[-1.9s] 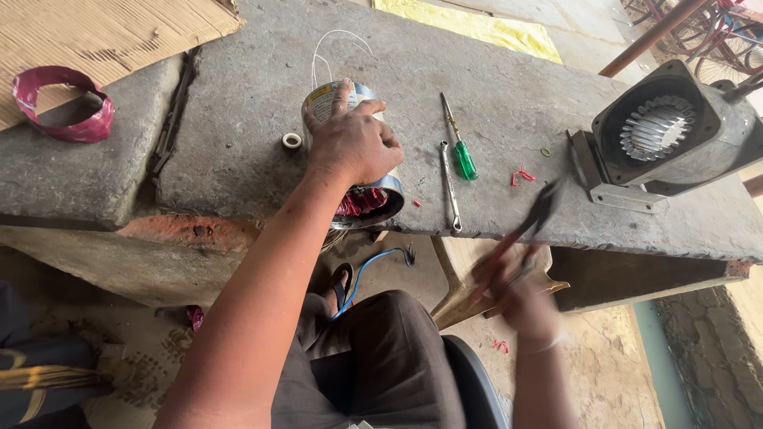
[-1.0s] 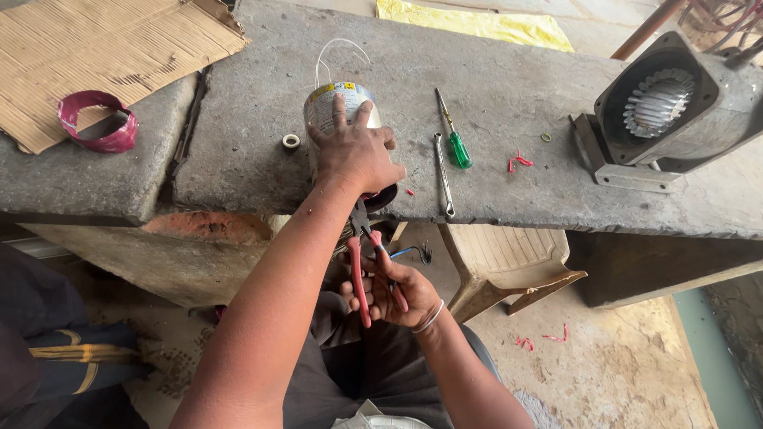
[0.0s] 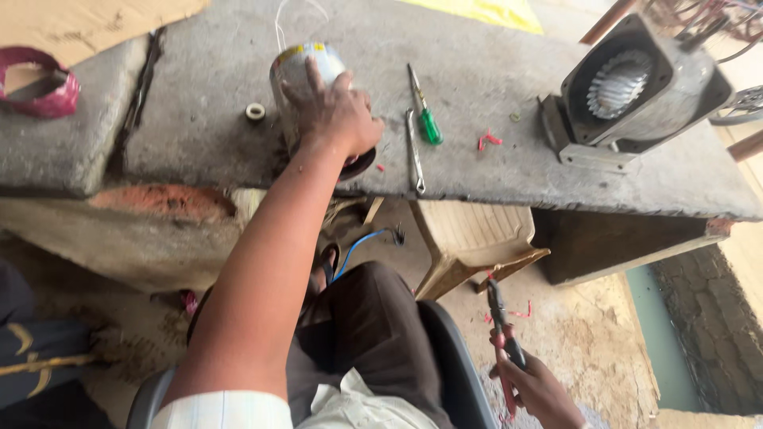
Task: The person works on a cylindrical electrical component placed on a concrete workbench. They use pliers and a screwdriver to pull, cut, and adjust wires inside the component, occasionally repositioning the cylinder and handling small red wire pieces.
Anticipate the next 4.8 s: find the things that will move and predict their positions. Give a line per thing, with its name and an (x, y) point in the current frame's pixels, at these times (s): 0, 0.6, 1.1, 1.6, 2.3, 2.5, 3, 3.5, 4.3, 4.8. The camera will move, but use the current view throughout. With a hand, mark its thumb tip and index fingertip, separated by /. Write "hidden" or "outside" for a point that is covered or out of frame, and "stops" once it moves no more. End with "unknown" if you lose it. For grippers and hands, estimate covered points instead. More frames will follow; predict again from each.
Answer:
red-handled pliers: (503, 336) (362, 230) (359, 217) (379, 281) (367, 216) (367, 208) (371, 211) (434, 337) (389, 197) (387, 208)
left hand: (378, 121)/(364, 99) (372, 108)/(367, 113) (374, 113)/(368, 115) (382, 103)/(364, 107) (363, 113)/(359, 117) (357, 114)/(357, 113) (364, 110)/(362, 115) (375, 113)/(369, 107) (380, 104)/(367, 103) (381, 110)/(363, 104)
right hand: (498, 358)/(491, 360) (376, 248)/(360, 246) (364, 234)/(348, 237) (378, 312)/(367, 295) (366, 234)/(357, 238) (360, 224)/(355, 232) (368, 230)/(369, 239) (434, 357)/(420, 347) (382, 224)/(387, 222) (377, 234)/(385, 234)

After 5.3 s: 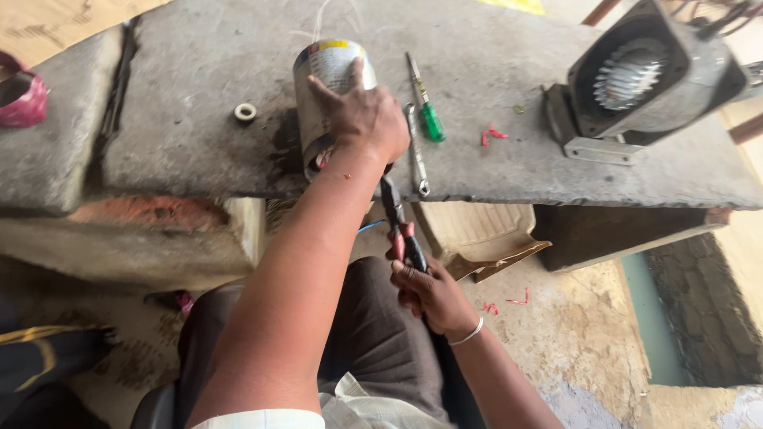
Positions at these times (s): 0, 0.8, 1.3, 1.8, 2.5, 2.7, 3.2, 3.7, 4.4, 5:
cylindrical metal motor housing: (343, 113) (332, 102) (320, 102) (329, 105) (332, 102) (327, 95) (322, 104) (330, 106) (339, 97) (340, 103)
red-handled pliers: (401, 234) (394, 240) (371, 203) (385, 243) (387, 202) (369, 201) (355, 199) (362, 197) (396, 208) (544, 371)
left hand: (391, 106)/(381, 111) (381, 101)/(373, 96) (360, 106)/(358, 108) (375, 91)/(378, 96) (386, 72)/(398, 75) (378, 81)/(386, 84) (362, 73)/(373, 104) (374, 107)/(381, 109) (396, 75)/(369, 89) (391, 81)/(382, 78)
right hand: (398, 269)/(394, 263) (404, 265)/(389, 256) (365, 226)/(367, 239) (392, 269)/(378, 261) (405, 221)/(377, 212) (399, 220)/(356, 211) (381, 215)/(338, 202) (390, 211)/(345, 199) (402, 238)/(391, 234) (539, 393)/(527, 380)

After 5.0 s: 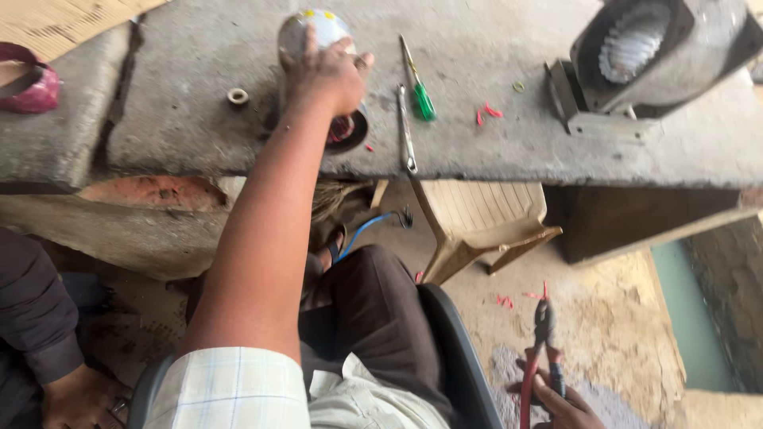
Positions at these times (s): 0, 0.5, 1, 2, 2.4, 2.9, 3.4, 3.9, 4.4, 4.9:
cylindrical metal motor housing: (322, 81) (322, 81) (335, 79) (336, 80) (335, 77) (341, 77) (330, 79) (318, 78) stops
red-handled pliers: (542, 355) (389, 193) (394, 170) (380, 190) (382, 175) (409, 246) (481, 349) (364, 203) (361, 190) (367, 179)
long red wire piece: hidden hidden hidden hidden hidden (393, 190) (440, 255) (484, 315) stops
left hand: (369, 55)/(364, 56) (366, 82)/(372, 80) (374, 87)/(374, 74) (380, 79)/(375, 68) (378, 85)/(372, 82) (378, 85)/(376, 78) (371, 93)/(374, 79) (354, 90)/(356, 76) (372, 93)/(368, 80) (359, 95)/(364, 79)
right hand: (536, 377)/(526, 365) (384, 223)/(385, 220) (379, 199)/(393, 204) (370, 213)/(368, 215) (369, 201)/(375, 195) (407, 290)/(408, 288) (487, 371)/(474, 350) (360, 230)/(355, 227) (368, 204)/(354, 203) (364, 199)/(367, 217)

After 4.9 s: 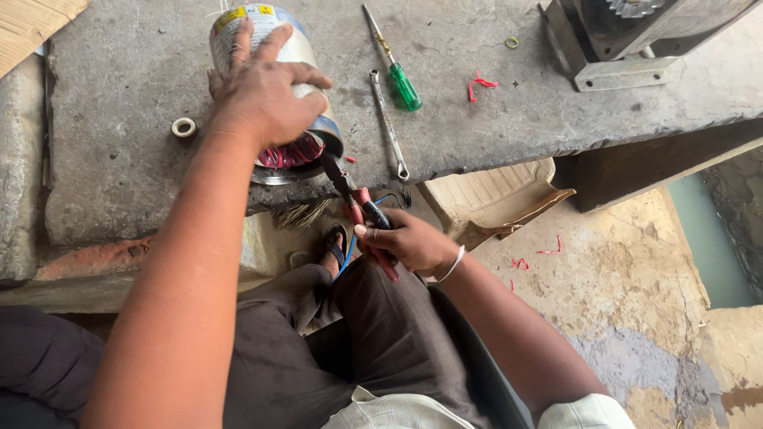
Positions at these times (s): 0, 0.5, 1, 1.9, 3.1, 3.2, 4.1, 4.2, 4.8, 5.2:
cylindrical metal motor housing: (275, 93) (278, 94) (255, 101) (266, 97) (237, 101) (236, 99) (242, 98) (243, 98) (239, 103) (247, 101)
red-handled pliers: (354, 203) (483, 346) (362, 269) (339, 220) (287, 227) (285, 226) (295, 223) (302, 253) (331, 268) (315, 210)
crumpled maroon insulation strip: hidden hidden (274, 159) (274, 159) (274, 159) (274, 159) (275, 158) (269, 179) (255, 185) (255, 185)
left hand: (324, 106)/(327, 83) (332, 107)/(329, 82) (281, 101)/(282, 76) (309, 95)/(313, 77) (272, 88)/(265, 54) (272, 88)/(267, 53) (281, 88)/(274, 55) (283, 87)/(275, 54) (271, 84)/(265, 49) (283, 90)/(282, 55)
right hand: (354, 230)/(362, 244) (484, 365)/(470, 360) (373, 302)/(358, 296) (333, 253)/(338, 261) (310, 234)/(273, 238) (308, 230)/(271, 235) (319, 238)/(282, 238) (333, 273)/(295, 274) (336, 293)/(332, 294) (308, 241)/(309, 206)

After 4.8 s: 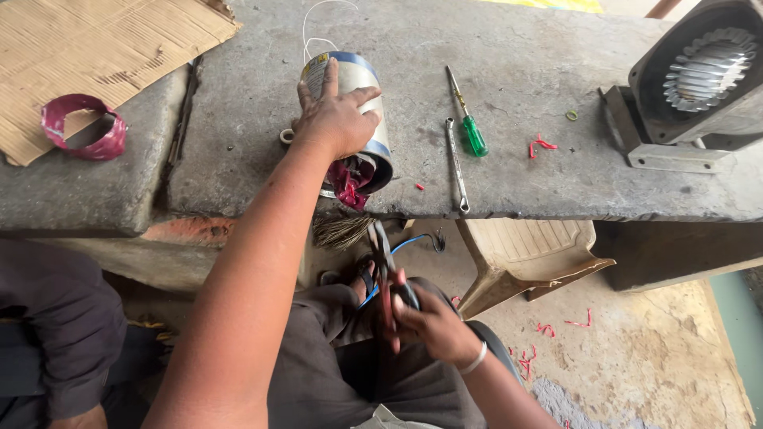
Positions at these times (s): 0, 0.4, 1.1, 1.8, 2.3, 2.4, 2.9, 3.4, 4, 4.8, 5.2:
red-handled pliers: (389, 276) (386, 222) (375, 233) (372, 210) (351, 263) (351, 243) (356, 215) (364, 228) (450, 325) (331, 218) (346, 218)
left hand: (377, 113)/(376, 87) (385, 119)/(387, 93) (385, 120)/(389, 93) (377, 118)/(378, 92) (366, 112)/(369, 90) (372, 109)/(376, 85) (366, 110)/(372, 89) (374, 111)/(378, 88) (367, 105)/(372, 87) (372, 109)/(378, 91) (387, 130)/(379, 91)
right hand: (391, 299)/(383, 302) (378, 246)/(380, 218) (375, 253)/(366, 248) (377, 231)/(370, 212) (376, 278)/(351, 263) (371, 259)/(350, 243) (360, 238)/(351, 227) (360, 254)/(358, 251) (453, 354)/(455, 339) (337, 237)/(325, 223) (347, 244)/(340, 244)

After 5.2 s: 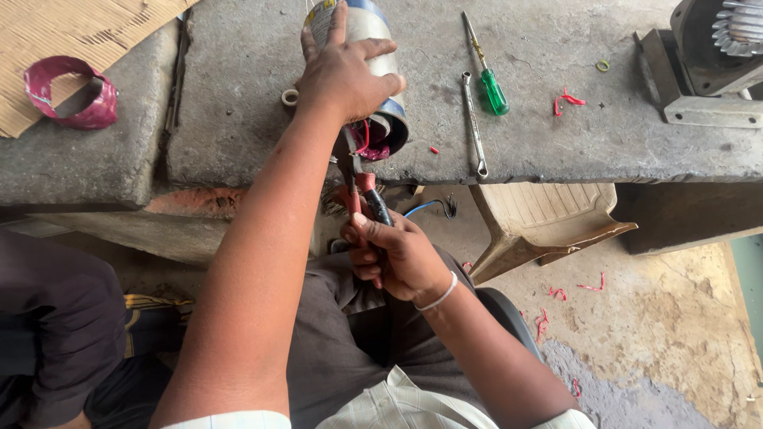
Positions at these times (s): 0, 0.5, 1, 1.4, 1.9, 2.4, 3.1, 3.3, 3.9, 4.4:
cylindrical metal motor housing: (355, 79) (373, 77) (358, 80) (356, 78) (359, 78) (352, 78) (352, 77) (357, 79) (363, 77) (356, 78)
red-handled pliers: (358, 186) (414, 222) (523, 302) (534, 212) (412, 233) (366, 197) (514, 317) (553, 322) (398, 220) (405, 198)
crumpled maroon insulation strip: (372, 148) (372, 148) (372, 148) (372, 148) (372, 148) (365, 144) (514, 249) (571, 291) hidden hidden
left hand: (399, 87)/(390, 42) (417, 73)/(407, 43) (396, 82)/(398, 44) (400, 81)/(394, 46) (401, 83)/(399, 46) (394, 81)/(388, 45) (387, 77)/(386, 44) (400, 83)/(396, 45) (405, 83)/(402, 51) (396, 83)/(392, 48)
right hand: (359, 214)/(352, 214) (402, 305)/(389, 272) (542, 325)/(511, 302) (556, 225)/(511, 215) (435, 251)/(408, 242) (369, 221)/(361, 223) (506, 335)/(495, 328) (558, 340)/(541, 329) (434, 228)/(381, 220) (441, 200)/(388, 198)

